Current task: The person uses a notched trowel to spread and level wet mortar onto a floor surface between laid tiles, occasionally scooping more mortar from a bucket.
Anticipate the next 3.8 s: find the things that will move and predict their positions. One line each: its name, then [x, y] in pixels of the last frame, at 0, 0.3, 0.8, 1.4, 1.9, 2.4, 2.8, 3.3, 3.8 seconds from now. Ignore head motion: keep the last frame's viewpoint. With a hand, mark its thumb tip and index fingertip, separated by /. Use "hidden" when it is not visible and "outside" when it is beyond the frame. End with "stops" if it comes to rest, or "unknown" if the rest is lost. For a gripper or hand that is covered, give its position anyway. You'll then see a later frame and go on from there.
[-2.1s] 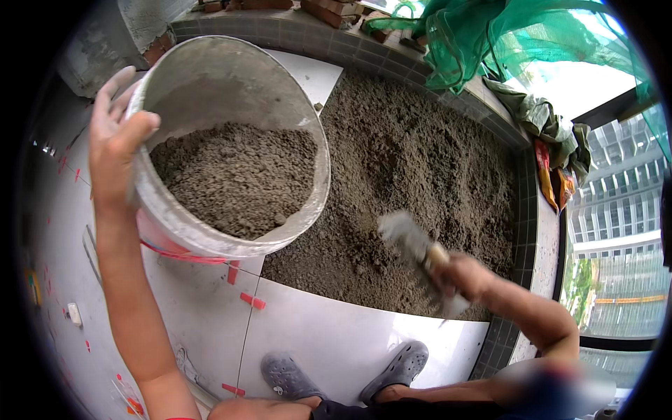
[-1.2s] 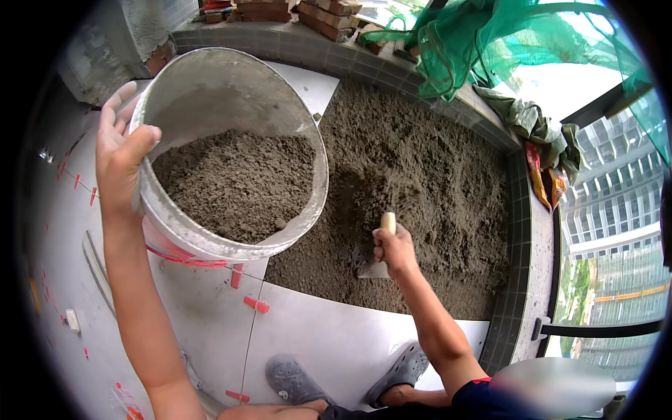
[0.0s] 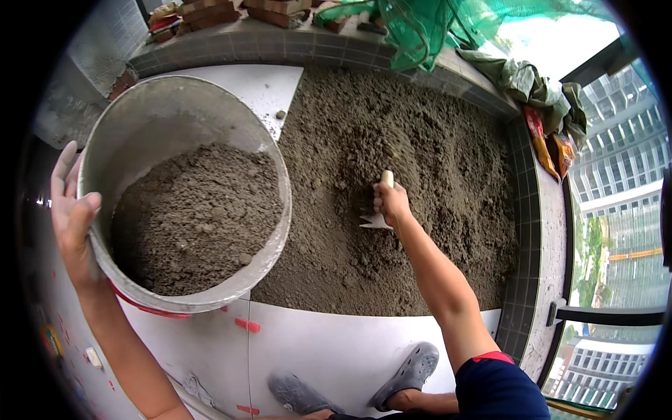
white and red plastic bucket: [184, 195] [201, 198] [192, 207] [198, 200] [191, 212] [160, 201] [163, 198] [176, 193] [146, 183]
notched trowel with wooden handle: [381, 196] [400, 174] [447, 267] [405, 225] [309, 166] [440, 302] [400, 260] [376, 171] [420, 226]
left hand: [89, 194]/[79, 145] [119, 192]/[97, 128] [97, 205]/[85, 139] [96, 187]/[87, 140] [114, 177]/[94, 118] [55, 199]/[63, 161] [58, 193]/[65, 153] [90, 180]/[80, 129] [60, 157]/[69, 124]
right hand: [377, 185]/[378, 187] [393, 188]/[400, 183] [451, 274]/[450, 275] [400, 215]/[401, 216] [324, 214]/[337, 190] [449, 305]/[446, 306] [395, 249]/[396, 253] [374, 220]/[384, 211] [431, 234]/[431, 239]

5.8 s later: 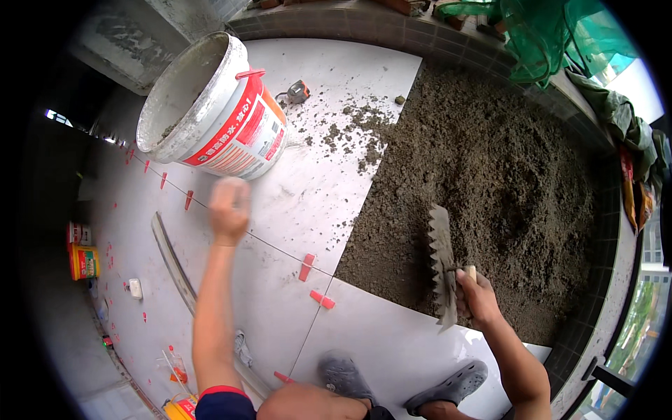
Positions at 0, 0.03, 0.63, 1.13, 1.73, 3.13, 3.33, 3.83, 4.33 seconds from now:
notched trowel with wooden handle: [446, 270] [447, 272] [438, 291] [452, 285] [426, 242] [426, 83] [422, 92] [426, 130] [430, 114]
left hand: [242, 186]/[238, 178] [257, 189]/[253, 182] [408, 128]/[386, 109] [362, 178]/[342, 151] [400, 255]/[386, 220] [316, 165]/[294, 152] stops
right hand: [460, 271]/[461, 283] [460, 275]/[462, 286] [450, 305]/[451, 316] [469, 293]/[465, 307] [457, 236]/[443, 253] [440, 75]/[435, 82] [436, 93]/[433, 100] [448, 124]/[440, 134] [443, 96]/[440, 106]

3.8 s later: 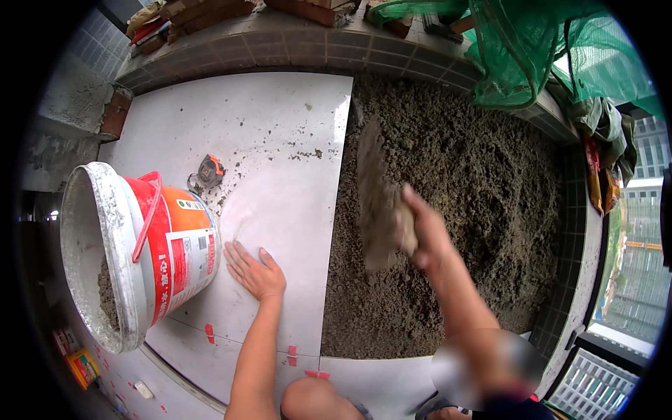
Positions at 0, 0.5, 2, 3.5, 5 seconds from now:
notched trowel with wooden handle: [382, 199] [379, 155] [380, 329] [377, 216] [443, 319]
right hand: [408, 186]/[400, 203] [393, 129]/[390, 142] [401, 320]/[396, 336] [400, 211]/[394, 232] [461, 303]/[459, 318]

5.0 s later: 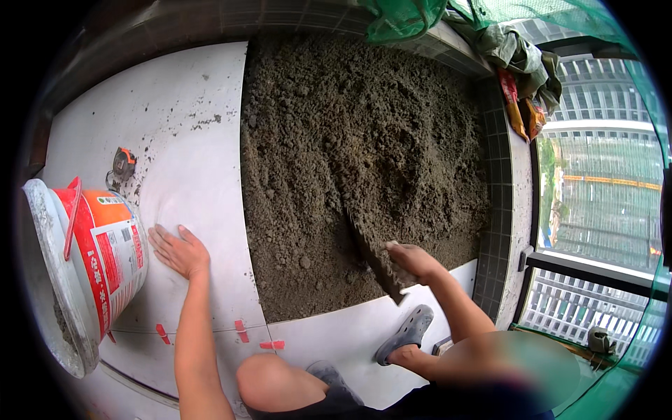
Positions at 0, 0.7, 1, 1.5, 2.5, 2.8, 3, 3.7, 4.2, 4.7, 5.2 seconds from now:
notched trowel with wooden handle: [378, 257] [414, 221] [441, 174] [459, 195] [451, 229] [340, 285] [327, 304] [375, 313] [426, 295] [354, 311] [481, 275]
right hand: [391, 237]/[395, 253] [403, 236]/[407, 228] [424, 185]/[426, 185] [432, 201]/[435, 201] [425, 251]/[431, 253] [344, 318]/[349, 304] [349, 324]/[356, 309] [387, 306]/[404, 297] [428, 289]/[444, 282] [354, 302]/[373, 297] [479, 268]/[493, 265]

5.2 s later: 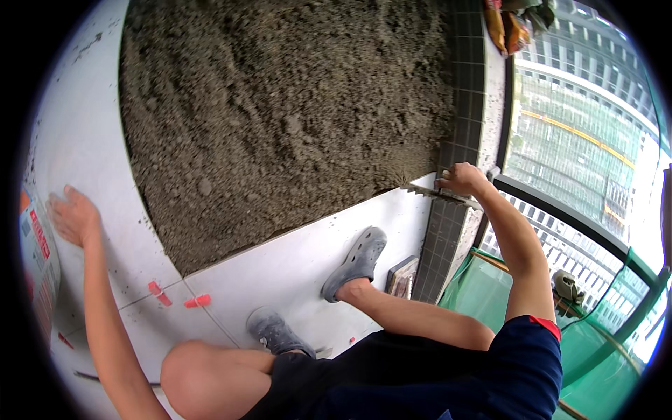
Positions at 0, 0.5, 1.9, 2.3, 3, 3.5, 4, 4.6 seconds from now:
notched trowel with wooden handle: [441, 192] [433, 182] [411, 109] [425, 136] [447, 53] [409, 42] [441, 50] [419, 1]
left hand: [66, 184]/[49, 192] [64, 191]/[49, 195] [121, 251]/[86, 241] [131, 255]/[90, 241] [142, 266]/[97, 254] unknown
right hand: [439, 184]/[455, 182] [425, 175]/[440, 177] [398, 133]/[408, 124] [405, 143]/[414, 139] [426, 51]/[436, 50] [401, 69]/[409, 58] [424, 49]/[434, 49] outside

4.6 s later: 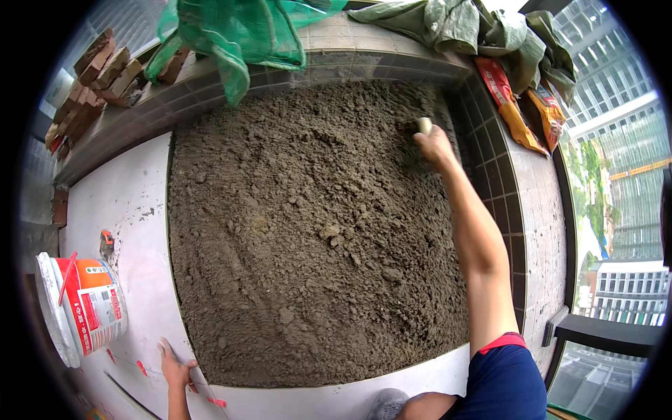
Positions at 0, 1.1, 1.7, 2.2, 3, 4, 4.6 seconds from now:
notched trowel with wooden handle: [426, 134] [333, 133] [467, 133] [475, 194] [504, 307] [384, 213] [282, 193]
left hand: [194, 367]/[159, 339] [195, 366]/[159, 338] [193, 368]/[157, 338] [184, 364]/[157, 337] [183, 354]/[154, 328] [196, 359]/[158, 333] [197, 361]/[158, 335]
right hand: [413, 136]/[425, 131] [321, 148]/[332, 142] [448, 139]/[457, 134] [465, 206]/[469, 208] [483, 330]/[496, 320] [372, 257]/[380, 240] [300, 223]/[302, 206]

